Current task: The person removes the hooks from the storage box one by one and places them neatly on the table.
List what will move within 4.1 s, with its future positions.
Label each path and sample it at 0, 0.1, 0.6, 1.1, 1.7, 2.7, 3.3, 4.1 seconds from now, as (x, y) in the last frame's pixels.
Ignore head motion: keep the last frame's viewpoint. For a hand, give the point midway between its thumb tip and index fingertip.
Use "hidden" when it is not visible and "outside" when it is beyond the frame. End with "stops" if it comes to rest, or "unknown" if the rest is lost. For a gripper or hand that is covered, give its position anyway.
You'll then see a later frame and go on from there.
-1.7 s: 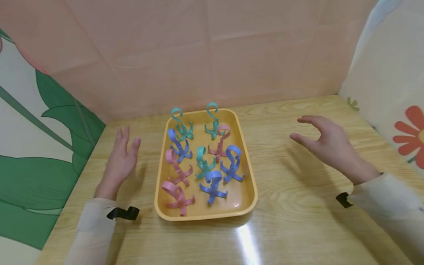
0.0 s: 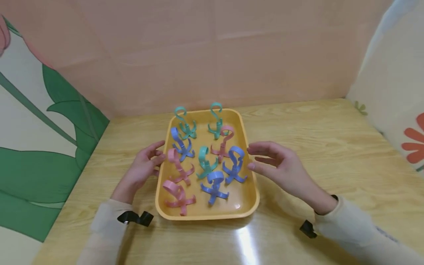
blue plastic hook: (235, 166) (235, 166) (235, 166) (234, 166) (234, 166) (235, 163) (245, 151) (265, 131)
right hand: (257, 157) (255, 158) (247, 158) (239, 157) (236, 157) (238, 156) (249, 142) (270, 118)

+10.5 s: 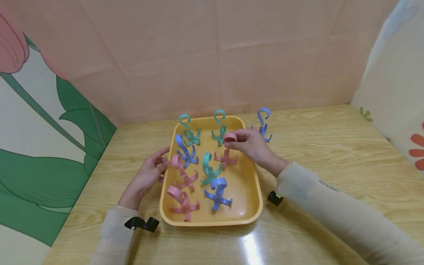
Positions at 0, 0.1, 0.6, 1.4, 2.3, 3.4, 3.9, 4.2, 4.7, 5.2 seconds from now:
pink plastic hook: (227, 151) (227, 151) (229, 149) (242, 142) (271, 134) (293, 127) (288, 126) stops
right hand: (233, 143) (232, 143) (234, 138) (250, 130) (280, 121) (301, 115) (298, 114) (294, 113) (294, 113) (300, 108)

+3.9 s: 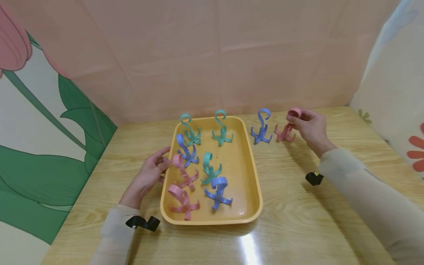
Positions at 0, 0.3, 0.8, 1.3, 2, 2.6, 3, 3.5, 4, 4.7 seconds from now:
right hand: (298, 114) (295, 114) (294, 114) (300, 109) (283, 126) (247, 161) (232, 170) (226, 184) (224, 190) (223, 193)

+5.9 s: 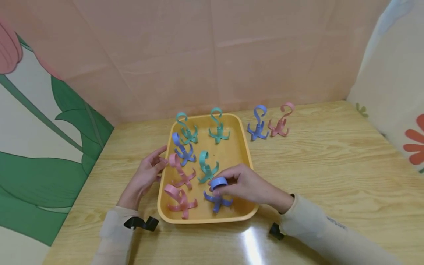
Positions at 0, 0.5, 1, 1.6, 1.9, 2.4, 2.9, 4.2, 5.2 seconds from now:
blue plastic hook: (218, 194) (218, 194) (226, 184) (246, 163) (254, 157) (273, 152) (297, 142) (308, 124) (303, 123)
right hand: (221, 192) (221, 189) (231, 176) (254, 154) (264, 147) (284, 142) (307, 131) (317, 113) (313, 112)

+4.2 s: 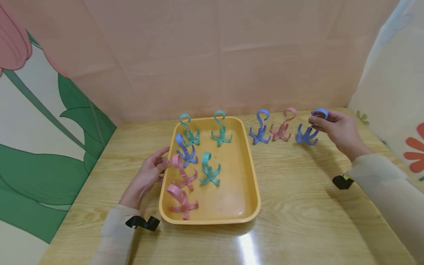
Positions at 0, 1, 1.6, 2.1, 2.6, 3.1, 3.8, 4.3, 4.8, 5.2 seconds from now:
right hand: (319, 118) (315, 117) (315, 117) (322, 112) (323, 103) (288, 117) (233, 154) (216, 160) (212, 163) (214, 165)

